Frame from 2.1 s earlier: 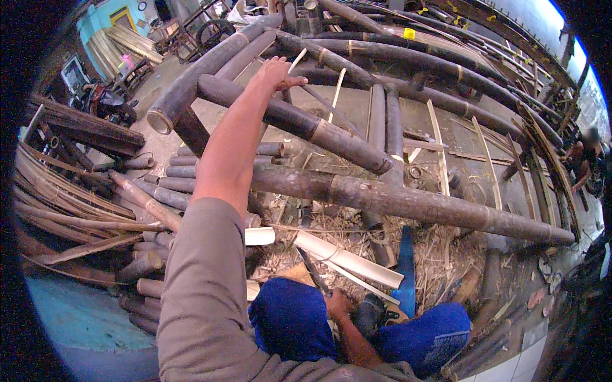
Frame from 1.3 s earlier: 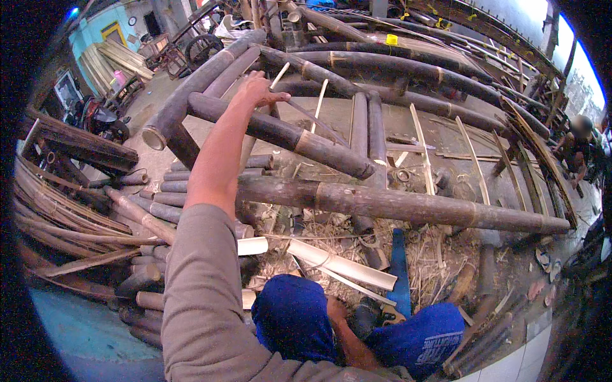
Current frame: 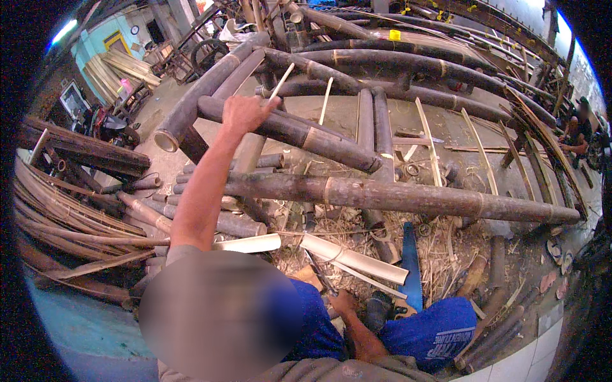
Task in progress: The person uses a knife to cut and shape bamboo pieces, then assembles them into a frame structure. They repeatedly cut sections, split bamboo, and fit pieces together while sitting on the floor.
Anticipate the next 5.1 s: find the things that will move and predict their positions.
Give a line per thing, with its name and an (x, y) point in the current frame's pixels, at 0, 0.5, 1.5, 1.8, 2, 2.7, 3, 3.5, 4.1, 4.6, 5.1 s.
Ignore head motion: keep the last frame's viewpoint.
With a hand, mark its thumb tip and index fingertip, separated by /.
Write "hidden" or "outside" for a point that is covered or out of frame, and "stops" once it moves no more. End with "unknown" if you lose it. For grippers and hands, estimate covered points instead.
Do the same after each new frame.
long knife with black handle: (323, 281) (325, 280) (318, 267) (319, 274) (320, 276) (323, 279) (326, 268) (335, 193) (289, 96) (281, 92) (281, 70)
left hand: (284, 105)/(260, 109) (358, 175)/(347, 146) (310, 155)/(295, 118) (315, 158)/(298, 119) (315, 158)/(300, 118) (226, 93)/(197, 80) (220, 100)/(192, 86) (223, 99)/(195, 85) (228, 101)/(202, 80) (229, 100)/(207, 75) (236, 97)/(225, 71)
right hand: (328, 296)/(340, 292) (329, 296)/(341, 294) (316, 281)/(328, 282) (315, 291)/(331, 283) (318, 297)/(332, 286) (332, 299)/(338, 294) (327, 287)/(337, 276) (373, 234)/(374, 215) (307, 118)/(309, 105) (303, 109)/(303, 97) (298, 73)/(307, 68)

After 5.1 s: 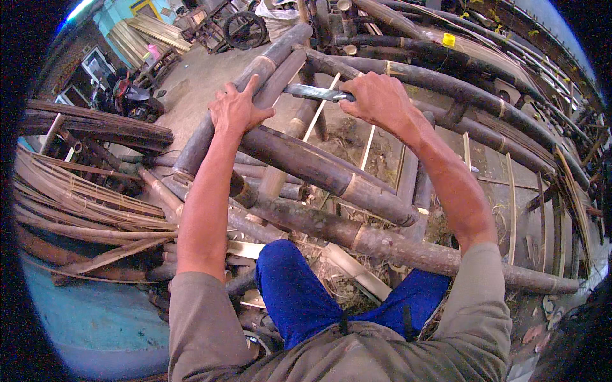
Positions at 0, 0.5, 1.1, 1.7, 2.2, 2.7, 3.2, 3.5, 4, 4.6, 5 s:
long knife with black handle: (323, 95) (321, 89) (318, 87) (329, 86) (335, 80) (332, 76) (333, 81) (325, 75) (325, 76) (329, 85) (319, 97)
right hand: (344, 104)/(355, 96) (343, 94)/(341, 83) (339, 90)/(339, 76) (350, 97)/(353, 84) (371, 61)/(366, 68) (378, 46)/(375, 66) (364, 42)/(365, 64) (360, 40)/(358, 61) (366, 44)/(365, 65) (368, 54)/(366, 75) (375, 64)/(369, 89)

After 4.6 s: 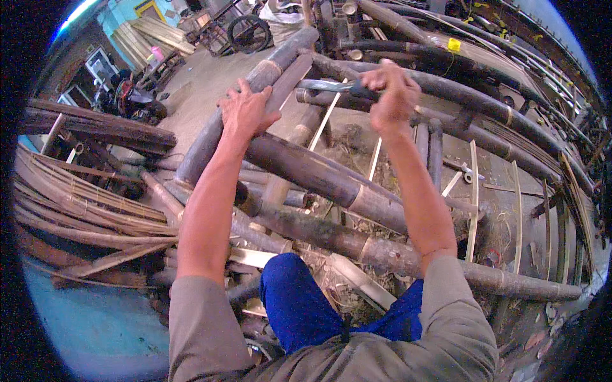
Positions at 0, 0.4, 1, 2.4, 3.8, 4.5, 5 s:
long knife with black handle: (339, 88) (330, 101) (324, 97) (344, 75) (440, 182) (435, 200) (438, 186)
left hand: (273, 112)/(267, 89) (274, 108)/(266, 87) (271, 114)/(267, 88) (272, 116)/(267, 89) (305, 152)/(298, 143) (294, 153)/(290, 130) (353, 196)/(341, 169)
right hand: (381, 57)/(379, 78) (389, 67)/(382, 93) (374, 52)/(364, 80) (378, 37)/(369, 53) (524, 217)/(504, 230) (506, 216)/(490, 230) (511, 216)/(499, 231)

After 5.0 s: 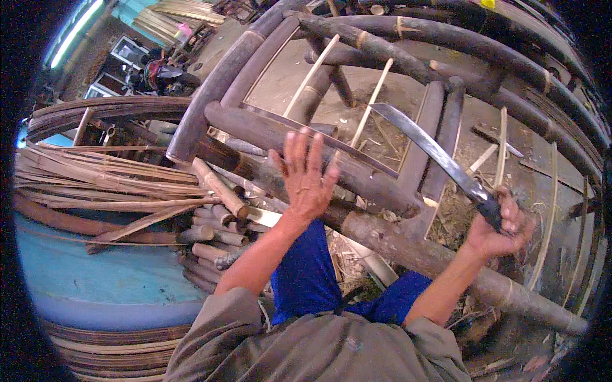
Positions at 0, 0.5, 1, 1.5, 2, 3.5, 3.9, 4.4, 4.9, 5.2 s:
long knife with black handle: (445, 160) (374, 139) (457, 106) (464, 109) (462, 111) (410, 195) (416, 170) (407, 125) (441, 162) (461, 179)
thin dark bamboo strip: (323, 136) (323, 136) (323, 136) (323, 136) (318, 139) (329, 139) (340, 130) (341, 107) (342, 80) (395, 119)
left hand: (333, 166)/(318, 136) (358, 105)/(378, 105) (263, 137)/(266, 122) (332, 174)/(329, 155) (373, 173)/(371, 157) (338, 147)/(323, 136) (345, 137)/(328, 126) (353, 110)/(335, 103) (357, 84)/(349, 80) (390, 108)/(384, 104)
right hand: (533, 219)/(514, 235) (456, 176)/(452, 171) (451, 166)/(458, 162) (456, 159)/(461, 161) (454, 160)/(458, 163) (443, 228)/(445, 217) (458, 192)/(465, 180) (439, 143)/(450, 139) (451, 191)/(460, 193) (464, 199)/(455, 203)

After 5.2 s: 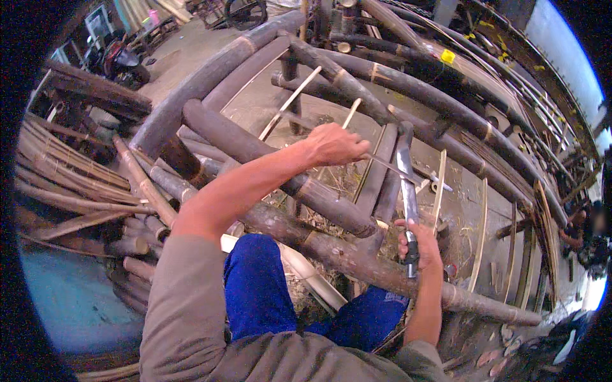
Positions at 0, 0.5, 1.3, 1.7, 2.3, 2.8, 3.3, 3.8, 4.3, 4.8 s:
long knife with black handle: (408, 205) (442, 218) (346, 296) (271, 289) (284, 301) (257, 292) (252, 295) (255, 293) (277, 299) (250, 293)
thin dark bamboo strip: (354, 151) (380, 157) (238, 282) (194, 278) (209, 271) (216, 290) (216, 294) (216, 292) (215, 297) (217, 297)
left hand: (356, 141)/(351, 136) (375, 181)/(379, 167) (178, 263)/(208, 249) (156, 266)/(176, 260) (196, 263)/(210, 269) (208, 275)/(217, 289) (208, 279)/(217, 292) (208, 279)/(217, 290) (209, 283)/(218, 296) (210, 286)/(215, 298)
right hand: (411, 221)/(401, 225) (441, 227)/(422, 222) (330, 306)/(321, 320) (270, 314)/(276, 308) (282, 317)/(290, 317) (259, 316)/(269, 312) (262, 319)/(272, 317) (271, 319)/(280, 317) (279, 320)/(288, 320) (265, 320)/(275, 317)

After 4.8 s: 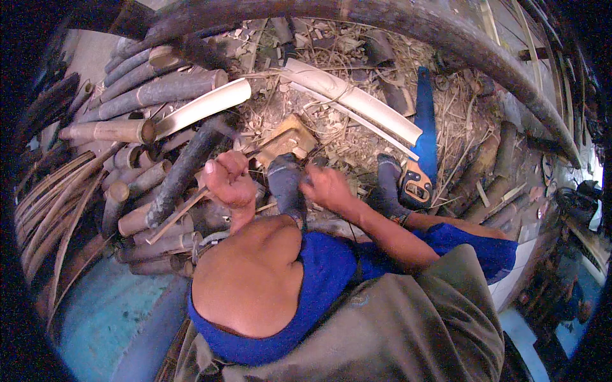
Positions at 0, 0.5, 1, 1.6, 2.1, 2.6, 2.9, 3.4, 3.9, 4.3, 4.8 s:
long knife with black handle: (271, 155) (279, 154) (269, 154) (279, 148) (286, 143) (310, 142) (265, 152) (284, 134) (293, 151) (259, 154) (284, 143)
left hand: (207, 163)/(224, 181) (206, 163)/(226, 180) (203, 156)/(227, 166) (200, 156)/(221, 168) (199, 150)/(221, 162) (203, 156)/(224, 169) (217, 167)/(235, 180) (205, 164)/(229, 179) (212, 163)/(231, 176) (206, 159)/(228, 169) (202, 158)/(225, 167)
right hand: (306, 182)/(317, 173) (317, 174)/(325, 165) (301, 186)/(311, 177) (308, 180)/(317, 171) (313, 179)/(323, 167) (326, 173)/(335, 167) (300, 178)/(310, 166) (308, 165)/(315, 152) (318, 176)/(326, 166) (299, 186)/(307, 172) (309, 178)/(318, 167)

